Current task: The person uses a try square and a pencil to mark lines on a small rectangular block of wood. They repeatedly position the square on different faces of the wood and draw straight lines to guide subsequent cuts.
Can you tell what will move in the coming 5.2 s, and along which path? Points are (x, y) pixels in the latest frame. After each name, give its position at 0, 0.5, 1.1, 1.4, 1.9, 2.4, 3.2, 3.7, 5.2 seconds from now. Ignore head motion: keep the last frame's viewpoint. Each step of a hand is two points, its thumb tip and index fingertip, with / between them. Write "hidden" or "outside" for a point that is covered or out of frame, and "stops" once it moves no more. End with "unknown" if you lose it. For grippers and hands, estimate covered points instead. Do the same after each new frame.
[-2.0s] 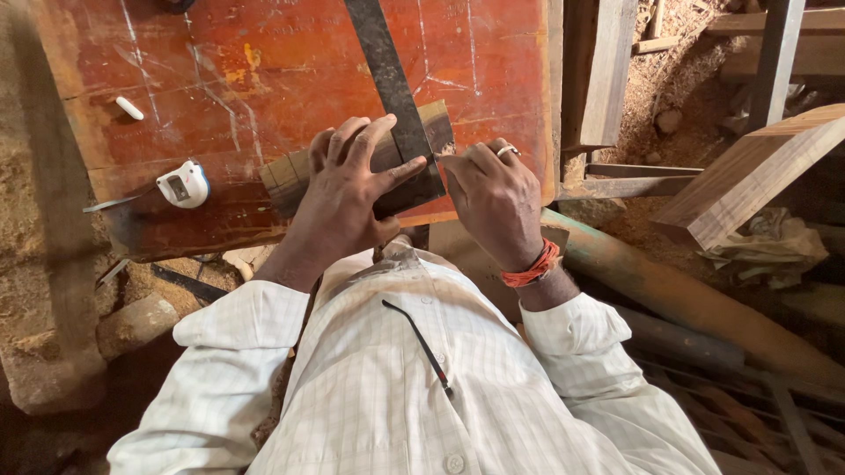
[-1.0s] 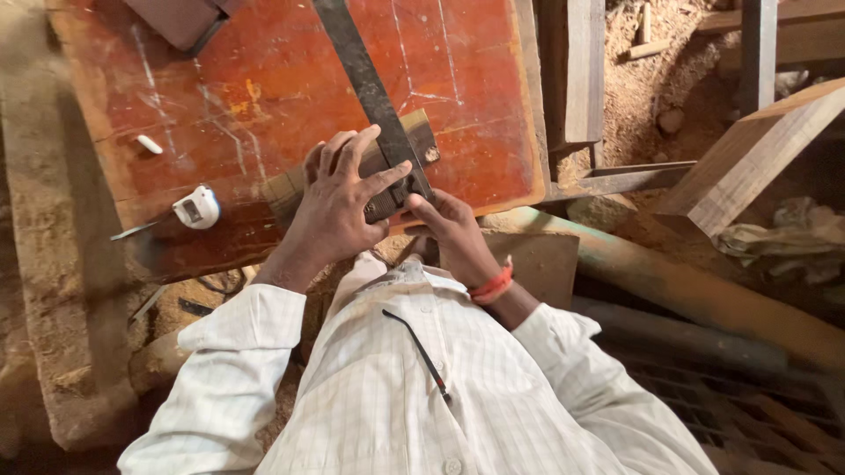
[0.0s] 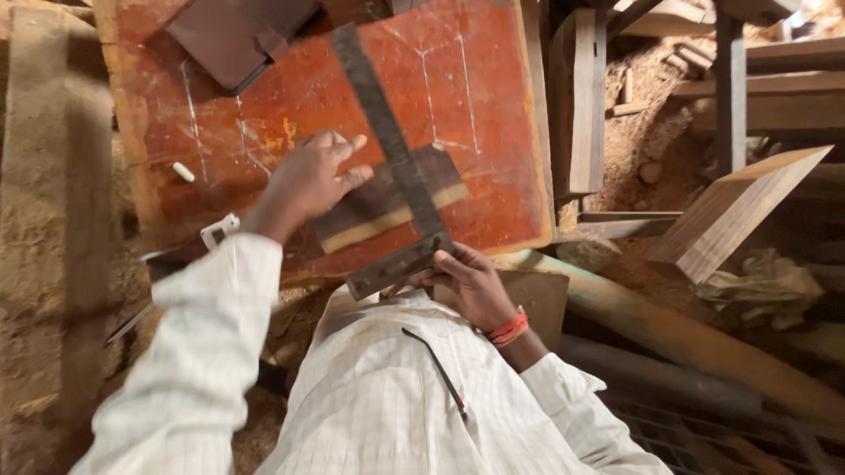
small rectangular wood block: (388, 198) (364, 201) (377, 202) (374, 203) (367, 203) (368, 205) (369, 201) (368, 202) (363, 214)
metal try square: (401, 165) (365, 162) (387, 159) (386, 167) (389, 162) (393, 163) (393, 152) (390, 151) (404, 168)
pencil: hidden hidden (453, 190) (447, 201) (422, 187) (422, 183) (414, 177) (410, 172) (427, 178)
left hand: (371, 171)/(360, 141) (387, 259)/(386, 193) (380, 247)/(400, 202) (377, 243)/(401, 210) (392, 243)/(404, 210) (396, 245)/(407, 211) (393, 247)/(407, 201) (381, 259)/(405, 203) (394, 270)/(417, 207)
right hand: (442, 255)/(429, 250) (420, 248)/(411, 262) (465, 200)/(461, 190) (447, 207)/(450, 193) (423, 193)/(425, 180) (421, 191)/(421, 176) (425, 243)/(426, 238) (414, 183)/(415, 172) (426, 186)/(426, 171)

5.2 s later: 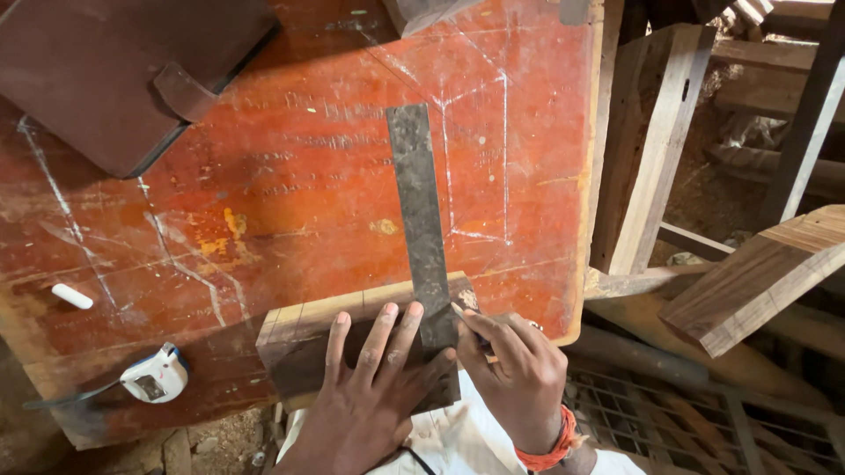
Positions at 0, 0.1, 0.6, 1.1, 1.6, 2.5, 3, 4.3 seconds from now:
small rectangular wood block: (370, 339) (369, 339) (379, 335) (390, 348) (417, 365) (487, 371) (486, 353) (485, 336)
metal try square: (425, 257) (424, 256) (433, 255) (446, 268) (457, 282) (655, 362) (548, 337) (534, 319)
pencil: (469, 321) (467, 322) (479, 345) (490, 367) hidden hidden hidden hidden
left hand: (414, 421)/(449, 348) (413, 420)/(449, 349) (416, 422)/(451, 345) (433, 425)/(459, 355) (456, 432)/(477, 363) (466, 378)/(493, 331) (449, 384)/(483, 314) (466, 392)/(541, 356)
right hand: (466, 329)/(469, 314) (465, 329)/(471, 315) (496, 397)/(500, 390) (486, 401)/(485, 391) (468, 387)/(456, 372) (604, 437)/(603, 438) (545, 434)/(534, 433) (515, 379)/(501, 377)

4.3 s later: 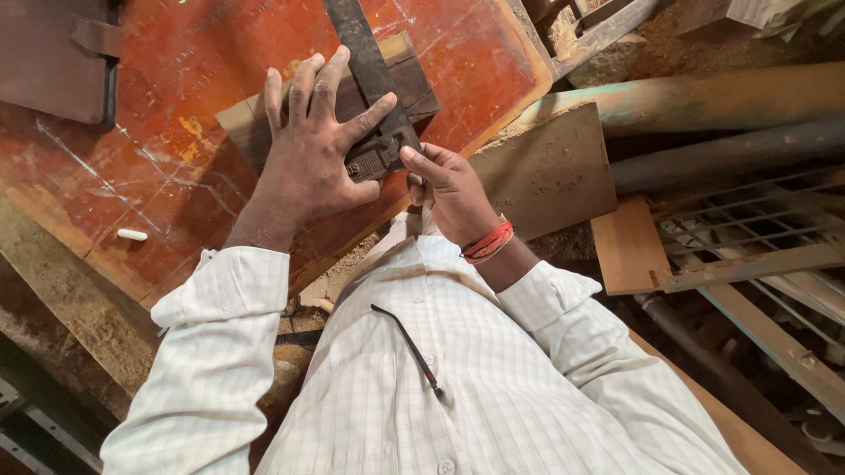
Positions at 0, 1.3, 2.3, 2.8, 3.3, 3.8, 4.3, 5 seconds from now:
metal try square: (372, 77) (368, 67) (366, 73) (369, 71) (371, 71) (358, 60) (362, 60) (536, 58)
pencil: hidden (444, 63) (386, 45) (432, 146) (411, 95) (387, 38) (444, 188) hidden
left hand: (378, 183)/(395, 103) (372, 183)/(390, 110) (373, 183)/(391, 107) (372, 181)/(389, 109) (373, 188)/(391, 109) (372, 186)/(385, 108) (368, 185)/(389, 110) (357, 175)/(293, 70)
right hand: (410, 149)/(404, 157) (444, 59)/(445, 49) (397, 59)/(391, 43) (433, 139)/(433, 139) (401, 77)/(402, 76) (394, 47)/(389, 38) (456, 193)/(451, 184) (568, 157)/(558, 162)

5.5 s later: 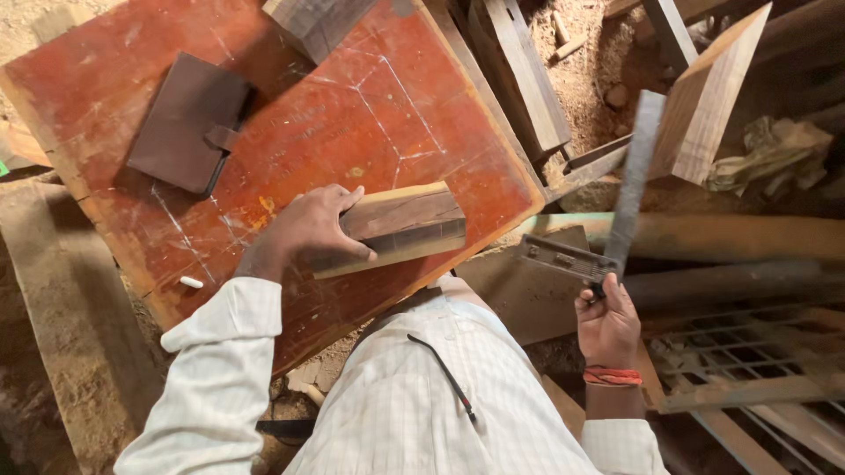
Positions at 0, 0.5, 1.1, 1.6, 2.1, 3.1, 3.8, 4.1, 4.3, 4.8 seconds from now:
small rectangular wood block: (383, 230) (375, 210) (387, 205) (385, 205) (380, 207) (377, 207) (376, 211) (385, 207) stops
metal try square: (627, 211) (507, 177) (370, 180) (366, 181) (362, 182) (360, 182) (363, 183) (366, 177) (359, 174) (510, 156)
pencil: hidden hidden hidden hidden (422, 236) (434, 233) (443, 254) (447, 263) (432, 244) hidden
left hand: (366, 262)/(357, 189) (385, 253)/(350, 172) (376, 290)/(388, 220) (370, 288)/(386, 218) (369, 288)/(384, 219) (367, 287)/(382, 219) (368, 288)/(383, 220) (372, 289)/(387, 219) (374, 288)/(385, 218) (378, 264)/(346, 184)
right hand: (617, 280)/(609, 278) (529, 258)/(523, 258) (403, 261)/(402, 267) (401, 258)/(399, 267) (428, 238)/(422, 232) (438, 235)/(432, 224) (408, 215)/(400, 207) (454, 271)/(442, 264) (437, 266)/(426, 252) (557, 247)/(542, 247)

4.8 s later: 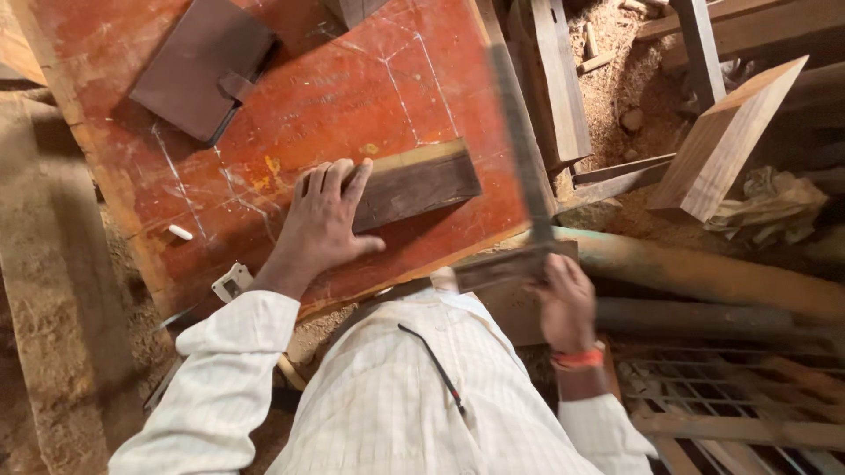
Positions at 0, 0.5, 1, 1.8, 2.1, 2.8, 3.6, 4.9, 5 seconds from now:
small rectangular wood block: (396, 187) (389, 194) (377, 222) (347, 190) (347, 190) (342, 175) (358, 184) stops
metal try square: (527, 165) (616, 156) (504, 121) (368, 146) (360, 208) (381, 218) (372, 206) stops
left hand: (381, 248)/(363, 162) (365, 222)/(351, 175) (362, 233)/(339, 194) (335, 215)/(310, 176) (309, 176)/(287, 192) (347, 215)/(316, 176) (349, 225)/(330, 187) (352, 221)/(334, 188) (350, 218)/(332, 186)
right hand: (557, 261)/(542, 259) (620, 248)/(607, 246) (543, 213)/(531, 210) (468, 226)/(456, 211) (457, 215)/(455, 188) (442, 253)/(436, 236) (389, 199)/(386, 187) (388, 198)/(390, 194) (396, 208)/(400, 204)

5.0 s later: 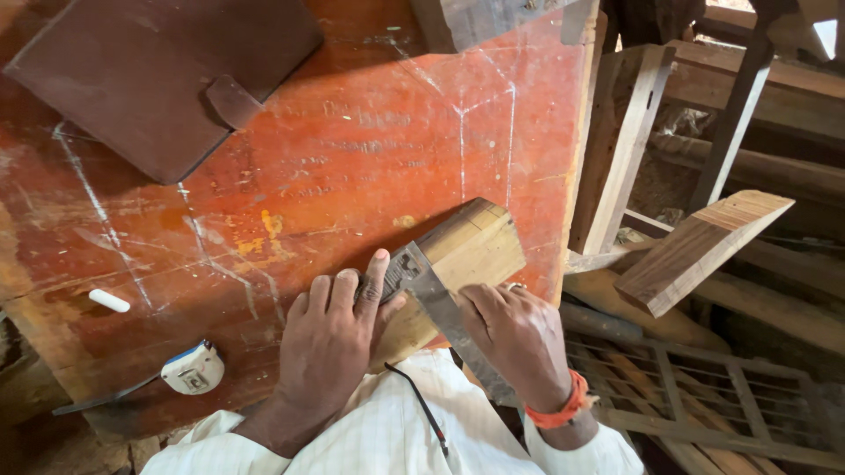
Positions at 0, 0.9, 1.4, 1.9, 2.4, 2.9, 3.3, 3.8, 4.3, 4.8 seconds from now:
small rectangular wood block: (440, 278) (440, 296) (437, 299) (443, 289) (441, 288) (448, 284) (447, 291) (448, 294) stops
metal try square: (442, 311) (448, 322) (488, 298) (489, 290) (488, 288) (487, 282) (490, 285) (500, 291) (505, 283) (505, 281)
pencil: (456, 296) (482, 274) (498, 262) (487, 254) (484, 249) (513, 290) (480, 241) (542, 270) (511, 243) (507, 239)
left hand: (397, 302)/(380, 250) (400, 309)/(380, 254) (434, 286)/(420, 229) (437, 282)/(425, 224) (438, 282)/(425, 223) (437, 280)/(424, 221) (439, 278)/(426, 220) (444, 279)/(432, 220) (454, 272)/(442, 212) (456, 273)/(443, 211)
right hand: (462, 304)/(468, 297) (495, 358)/(488, 342) (501, 270)/(502, 258) (499, 269)/(500, 253) (500, 268)/(501, 250) (522, 308)/(519, 293) (495, 259)/(492, 238) (551, 289)/(547, 276) (526, 261)/(520, 242) (520, 262)/(519, 239)

